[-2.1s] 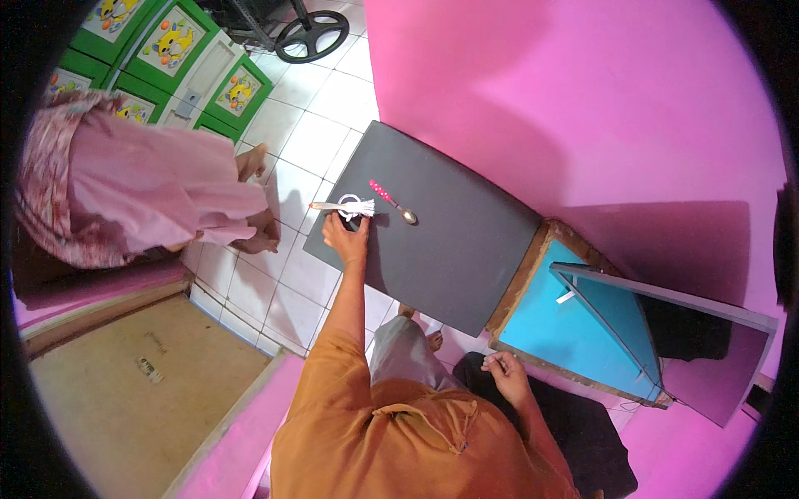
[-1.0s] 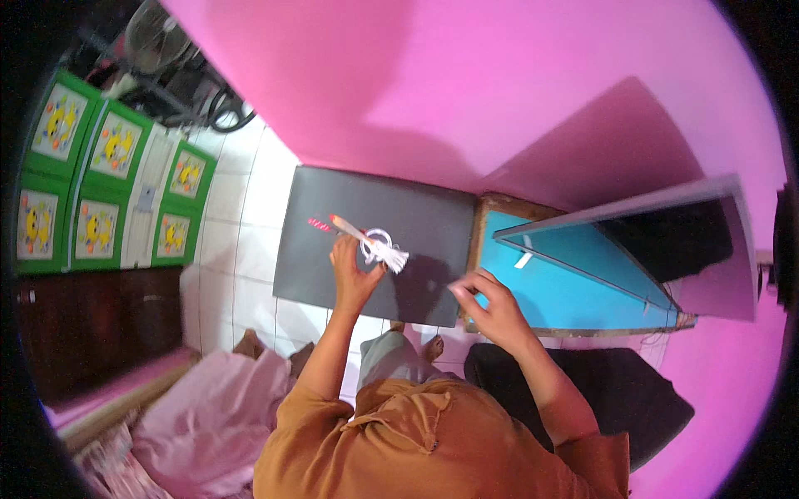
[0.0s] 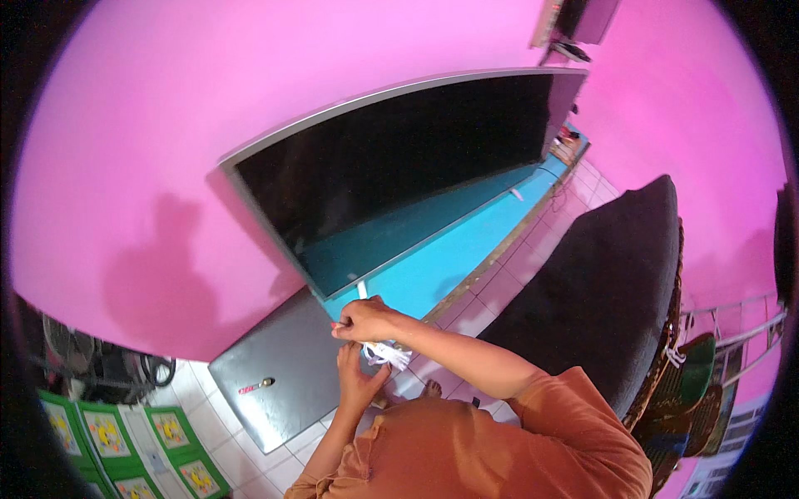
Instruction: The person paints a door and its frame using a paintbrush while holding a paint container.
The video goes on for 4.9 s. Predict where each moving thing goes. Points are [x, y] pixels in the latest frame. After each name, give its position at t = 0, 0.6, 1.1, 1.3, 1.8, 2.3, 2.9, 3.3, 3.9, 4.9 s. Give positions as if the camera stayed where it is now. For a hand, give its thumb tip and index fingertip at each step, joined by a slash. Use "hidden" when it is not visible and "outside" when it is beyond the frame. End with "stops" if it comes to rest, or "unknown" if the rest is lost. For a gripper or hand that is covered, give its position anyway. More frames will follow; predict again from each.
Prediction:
small paint can with white rim: [373, 353] [443, 340] [487, 331] [483, 329] [522, 384] [546, 452] outside outside outside outside
paintbrush with white bristles: [375, 347] [470, 325] [561, 325] [561, 349] [570, 449] outside outside outside outside hidden
left hand: [388, 366]/[368, 339] [453, 355]/[442, 330] [489, 348]/[490, 319] [480, 349]/[489, 319] [510, 398]/[534, 377] [531, 463]/[555, 449] outside outside outside outside
right hand: [336, 335]/[353, 333] [450, 291]/[458, 296] [586, 295]/[573, 300] [594, 335]/[579, 339] [586, 473]/[574, 466] outside outside outside outside unknown

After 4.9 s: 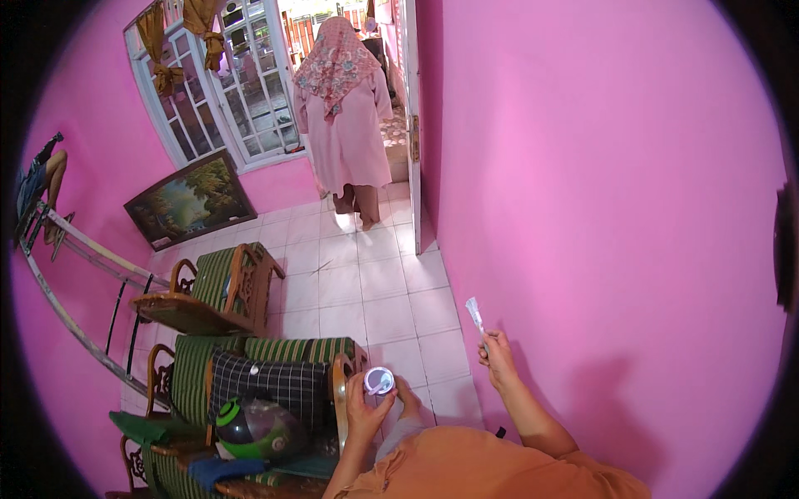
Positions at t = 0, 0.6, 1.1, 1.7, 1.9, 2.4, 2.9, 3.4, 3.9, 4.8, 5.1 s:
small paint can with white rim: [378, 383] [326, 274] [310, 224] [326, 181] [324, 175] [326, 174] [325, 175] [326, 172] [326, 173] [318, 178] [313, 179]
paintbrush with white bristles: [479, 324] [430, 177] [423, 128] [423, 114] [421, 120] [420, 124] [420, 113] [423, 79] [420, 99] [424, 188] [420, 177]
left hand: [393, 393]/[370, 375] [338, 281]/[321, 267] [323, 228]/[306, 220] [335, 186]/[324, 177] [332, 181]/[323, 171] [334, 180]/[325, 170] [333, 182]/[324, 171] [334, 179]/[326, 169] [334, 179]/[326, 170] [327, 184]/[319, 174] [322, 185]/[312, 175]
right hand: [484, 336]/[485, 333] [433, 186]/[435, 186] [424, 133]/[428, 132] [423, 117]/[426, 116] [423, 123]/[426, 123] [420, 126]/[424, 127] [419, 118]/[423, 118] [422, 87]/[426, 85] [421, 99]/[424, 100] [427, 187]/[428, 190] [421, 176]/[422, 177]

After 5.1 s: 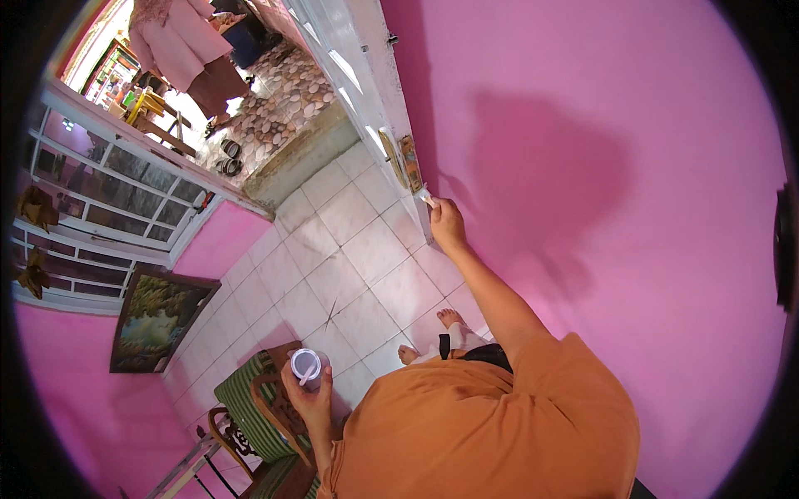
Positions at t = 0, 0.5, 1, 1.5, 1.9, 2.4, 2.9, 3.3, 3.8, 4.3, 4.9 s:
small paint can with white rim: [306, 367] [305, 367] [311, 357] [318, 363] [311, 370] [316, 371] [312, 372] [315, 357] [311, 361] [314, 359] [316, 348]
paintbrush with white bristles: [432, 203] [436, 211] [435, 213] [440, 204] [441, 230] [433, 207] [430, 212] [437, 211] [440, 211] [436, 210] [445, 184]
left hand: [328, 369]/[298, 359] [327, 370]/[297, 359] [331, 360]/[303, 349] [339, 365]/[309, 355] [332, 372]/[302, 363] [338, 372]/[309, 362] [335, 372]/[306, 363] [337, 358]/[310, 348] [334, 362]/[306, 352] [336, 361]/[309, 351] [336, 353]/[310, 341]
right hand: [435, 204]/[434, 201] [440, 216]/[439, 211] [439, 214]/[438, 211] [443, 206]/[440, 201] [440, 229]/[438, 238] [439, 208]/[436, 216] [436, 212]/[429, 221] [441, 210]/[435, 221] [447, 211]/[441, 218] [440, 209]/[435, 216] [455, 196]/[457, 183]

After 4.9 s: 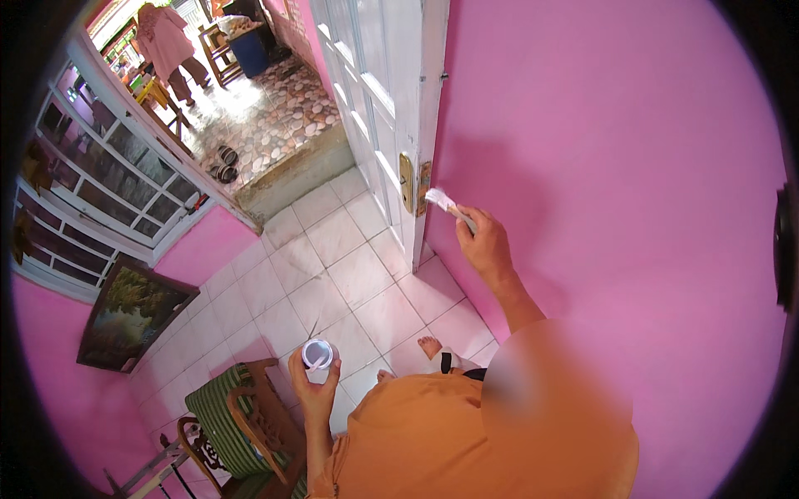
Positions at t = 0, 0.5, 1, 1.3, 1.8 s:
small paint can with white rim: [317, 357] [314, 365] [301, 367] stops
paintbrush with white bristles: [452, 210] [465, 70] [459, 152] [490, 13] [444, 164]
left hand: [337, 362]/[311, 349] [333, 371]/[307, 358] [320, 373]/[293, 361] stops
right hand: [461, 220]/[462, 209] [477, 98]/[476, 82] [464, 161]/[466, 154] [497, 21]/[497, 15] [454, 180]/[456, 165]

